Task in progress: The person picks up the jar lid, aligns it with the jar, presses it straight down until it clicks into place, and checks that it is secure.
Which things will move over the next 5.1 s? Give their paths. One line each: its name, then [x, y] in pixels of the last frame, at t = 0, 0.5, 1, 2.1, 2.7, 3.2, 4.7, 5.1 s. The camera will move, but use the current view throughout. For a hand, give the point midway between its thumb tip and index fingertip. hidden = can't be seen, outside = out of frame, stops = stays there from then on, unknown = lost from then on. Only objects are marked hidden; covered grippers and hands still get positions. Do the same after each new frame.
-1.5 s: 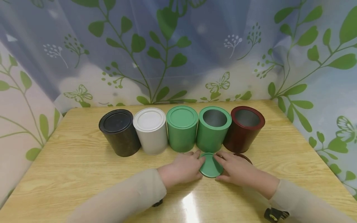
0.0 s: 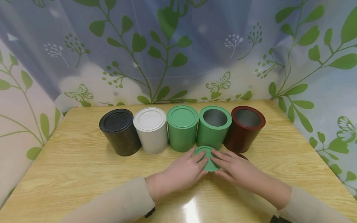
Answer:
green jar lid: [208, 159] [211, 153] [214, 143] [216, 118] stops
left hand: [206, 162] [210, 157] [214, 147] [217, 124] [217, 120] unknown
right hand: [212, 163] [216, 157] [219, 148] [221, 125] [220, 121] [220, 123] [217, 122] [217, 122]

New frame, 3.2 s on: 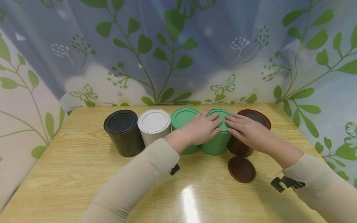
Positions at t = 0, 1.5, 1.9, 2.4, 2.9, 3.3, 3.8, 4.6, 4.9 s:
right hand: [225, 126] [222, 125] [221, 125] [223, 126] [221, 129] [214, 125] [221, 128] stops

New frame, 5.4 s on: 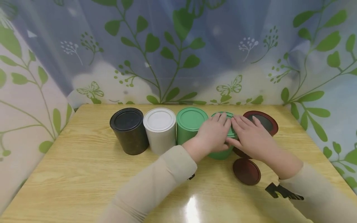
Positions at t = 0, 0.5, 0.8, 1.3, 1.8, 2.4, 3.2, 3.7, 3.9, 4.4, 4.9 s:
left hand: [228, 130] [228, 131] [227, 131] [223, 137] [226, 142] [216, 137] [230, 156] [232, 169] [233, 172] stops

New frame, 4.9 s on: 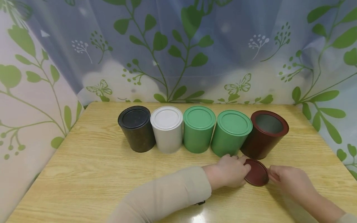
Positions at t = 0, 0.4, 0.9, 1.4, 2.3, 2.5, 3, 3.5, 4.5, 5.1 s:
dark red jar lid: [256, 172] [256, 173] [256, 173] [255, 172] [267, 164] [270, 160] [276, 141] [273, 126] stops
left hand: [243, 172] [244, 170] [245, 173] [247, 175] [259, 167] [262, 163] [267, 145] [265, 134] [263, 126] [266, 128]
right hand: [268, 171] [261, 170] [252, 174] [252, 174] [266, 167] [270, 163] [275, 144] [271, 131] [268, 125] [267, 124]

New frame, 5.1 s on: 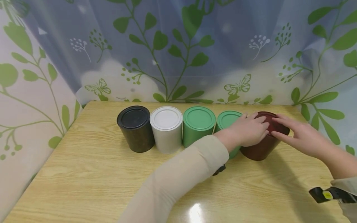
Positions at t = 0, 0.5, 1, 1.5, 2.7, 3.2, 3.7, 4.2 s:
right hand: [267, 125] [266, 125] [265, 124] [269, 125] [268, 123] [269, 125] [272, 128] [273, 130]

